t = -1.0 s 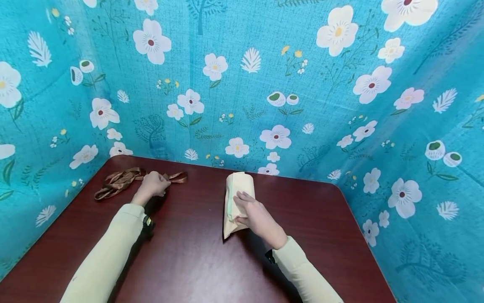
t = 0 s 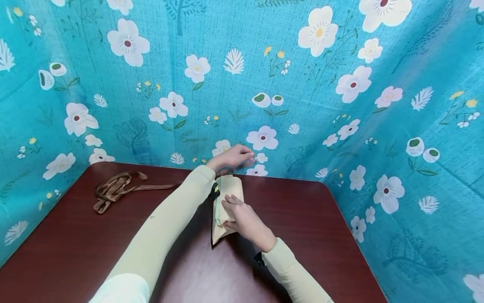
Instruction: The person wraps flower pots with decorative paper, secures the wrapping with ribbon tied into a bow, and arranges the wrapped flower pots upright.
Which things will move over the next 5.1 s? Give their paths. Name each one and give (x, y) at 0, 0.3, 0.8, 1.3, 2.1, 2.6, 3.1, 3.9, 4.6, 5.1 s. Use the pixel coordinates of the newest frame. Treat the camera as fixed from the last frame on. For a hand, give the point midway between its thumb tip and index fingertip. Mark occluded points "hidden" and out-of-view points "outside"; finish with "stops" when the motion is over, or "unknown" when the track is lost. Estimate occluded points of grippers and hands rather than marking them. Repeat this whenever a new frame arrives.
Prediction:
brown satin ribbon: (125, 187) (122, 187) (124, 186) (233, 162) (197, 182) (191, 183) (189, 185) (161, 176) (187, 184) (187, 184)
left hand: (255, 156) (232, 167) (190, 188) (237, 150) (170, 177) (136, 136) (73, 150) (211, 179) (227, 190) (235, 205)

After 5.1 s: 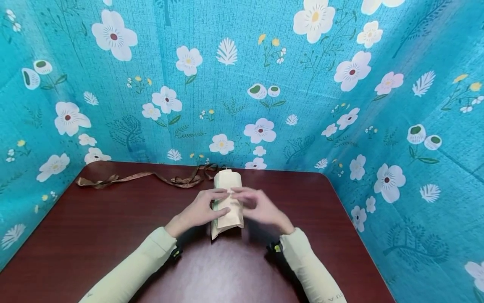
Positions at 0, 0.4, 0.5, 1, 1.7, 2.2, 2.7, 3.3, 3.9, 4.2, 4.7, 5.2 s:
brown satin ribbon: (185, 182) (186, 181) (185, 181) (184, 181) (186, 181) (196, 184) (198, 187) (182, 189) stops
left hand: (234, 201) (236, 206) (237, 207) (237, 207) (236, 207) (237, 207) (237, 207) (237, 208) (238, 210) (236, 210) stops
right hand: (239, 201) (251, 188) (248, 191) (293, 197) (268, 186) (292, 205) (327, 196) (245, 203) (233, 209) (234, 208) (234, 205) (232, 204)

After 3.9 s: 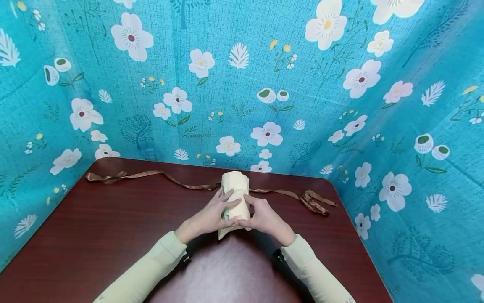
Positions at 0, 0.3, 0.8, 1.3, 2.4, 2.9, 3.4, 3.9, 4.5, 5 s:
flower pot wrapped in cream paper: (236, 199) (235, 200) (233, 199) (233, 199) (231, 198) (232, 190) (229, 175) (229, 179) (227, 199) (226, 191)
left hand: (243, 211) (241, 211) (239, 210) (238, 210) (237, 207) (236, 199) (234, 181) (232, 186) (231, 208) (229, 200)
right hand: (239, 210) (240, 209) (240, 206) (237, 205) (239, 203) (238, 196) (235, 178) (234, 184) (233, 205) (232, 198)

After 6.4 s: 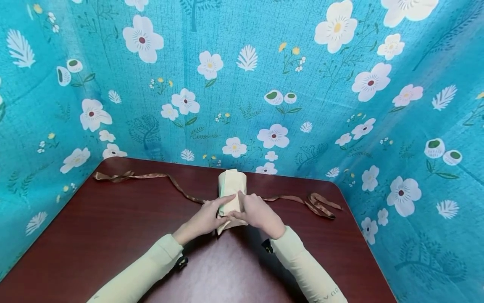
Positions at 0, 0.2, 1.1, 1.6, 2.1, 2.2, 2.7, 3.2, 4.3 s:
brown satin ribbon: (194, 199) (194, 199) (194, 199) (194, 199) (194, 199) (194, 199) (194, 199) (201, 200) (233, 163)
left hand: (236, 207) (236, 207) (233, 199) (232, 198) (231, 198) (228, 198) (174, 175) (114, 186) (237, 156)

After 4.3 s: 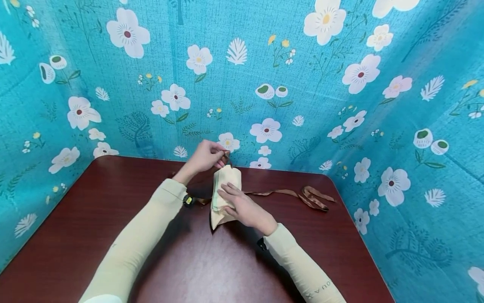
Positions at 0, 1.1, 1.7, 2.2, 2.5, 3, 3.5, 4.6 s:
brown satin ribbon: (225, 159) (226, 178) (226, 178) (226, 178) (226, 178) (228, 183) (234, 187) (239, 189)
left hand: (230, 151) (224, 189) (231, 197) (235, 201) stops
right hand: (224, 201) (224, 200) (227, 201) (243, 183) (243, 188) (258, 207) (288, 223) (308, 200)

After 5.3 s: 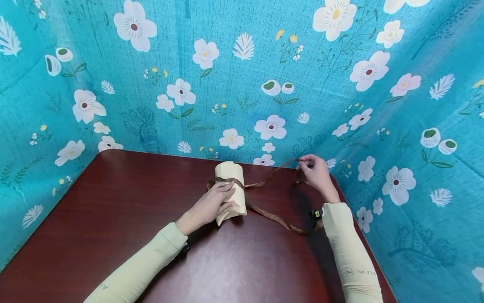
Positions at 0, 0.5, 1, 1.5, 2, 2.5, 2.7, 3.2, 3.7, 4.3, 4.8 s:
brown satin ribbon: (244, 186) (244, 187) (236, 174) (206, 176) (199, 185) (172, 186) (170, 186) (228, 179) (228, 179) stops
right hand: (303, 163) (260, 139) (206, 102) (164, 116) (216, 176) (191, 175) (182, 172) (231, 170) (247, 190) (249, 195) (260, 200)

